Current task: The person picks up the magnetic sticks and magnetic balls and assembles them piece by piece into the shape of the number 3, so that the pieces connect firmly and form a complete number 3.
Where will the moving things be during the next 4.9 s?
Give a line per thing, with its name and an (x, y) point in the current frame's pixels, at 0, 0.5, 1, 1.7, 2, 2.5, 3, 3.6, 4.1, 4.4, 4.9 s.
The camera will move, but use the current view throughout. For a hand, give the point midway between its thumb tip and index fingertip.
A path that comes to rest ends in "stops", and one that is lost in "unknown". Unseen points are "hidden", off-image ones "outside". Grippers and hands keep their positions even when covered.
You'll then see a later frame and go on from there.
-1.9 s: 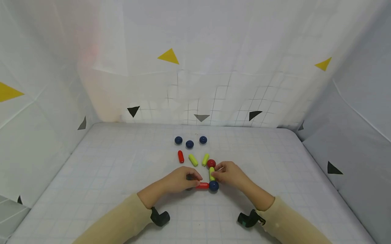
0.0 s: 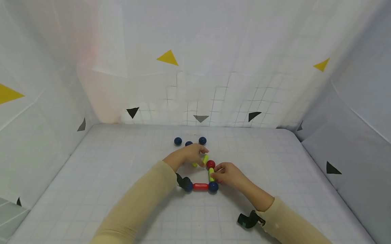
yellow-green magnetic stick: (205, 159) (206, 160) (205, 158) (207, 148) (207, 147) (209, 150) (209, 154) stops
left hand: (211, 160) (211, 161) (210, 159) (212, 148) (212, 147) (213, 148) (213, 152) stops

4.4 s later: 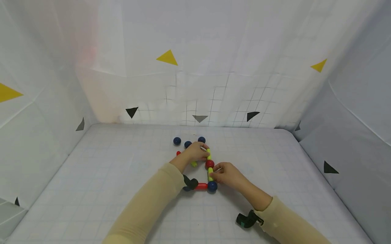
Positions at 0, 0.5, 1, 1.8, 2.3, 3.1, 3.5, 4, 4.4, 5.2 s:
blue magnetic ball: (177, 141) (177, 141) (177, 141) (177, 141) (177, 141) (178, 142) (178, 141) (178, 140) (182, 135) (198, 136)
left hand: (214, 153) (214, 152) (211, 151) (198, 138) (183, 136) (183, 139) (183, 140) (184, 138) (187, 133) (202, 135)

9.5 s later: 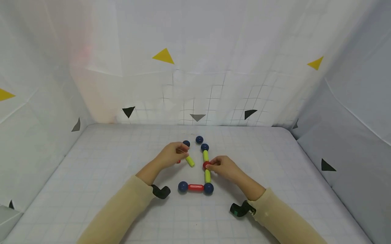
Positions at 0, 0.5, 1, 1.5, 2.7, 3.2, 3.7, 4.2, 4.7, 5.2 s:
red magnetic stick: (178, 161) (178, 161) (176, 157) (176, 157) (179, 150) (178, 154) (175, 153) (181, 151) (189, 148) (193, 151)
left hand: (193, 152) (186, 152) (185, 158) (184, 159) (189, 152) (188, 156) (186, 156) (189, 151) (195, 150) (198, 152)
right hand: (212, 167) (212, 166) (212, 167) (212, 167) (214, 153) (213, 147) (210, 146) stops

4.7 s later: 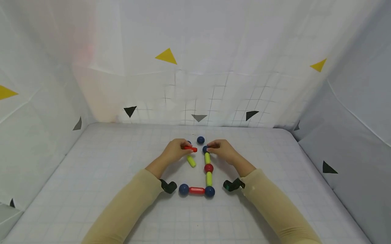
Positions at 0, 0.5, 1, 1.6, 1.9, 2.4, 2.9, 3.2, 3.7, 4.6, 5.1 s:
left hand: (196, 150) (199, 153) (199, 152) (198, 152) (197, 151) (195, 151) (188, 145) (190, 143) (193, 143) (192, 145) (190, 147)

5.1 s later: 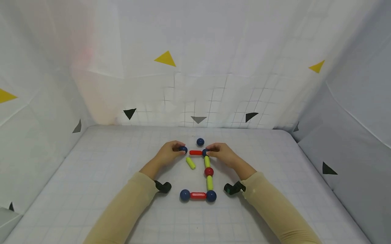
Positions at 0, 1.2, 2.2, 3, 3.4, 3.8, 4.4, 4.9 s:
left hand: (190, 149) (190, 150) (190, 149) (188, 149) (192, 157) (195, 161) (194, 164) (193, 166)

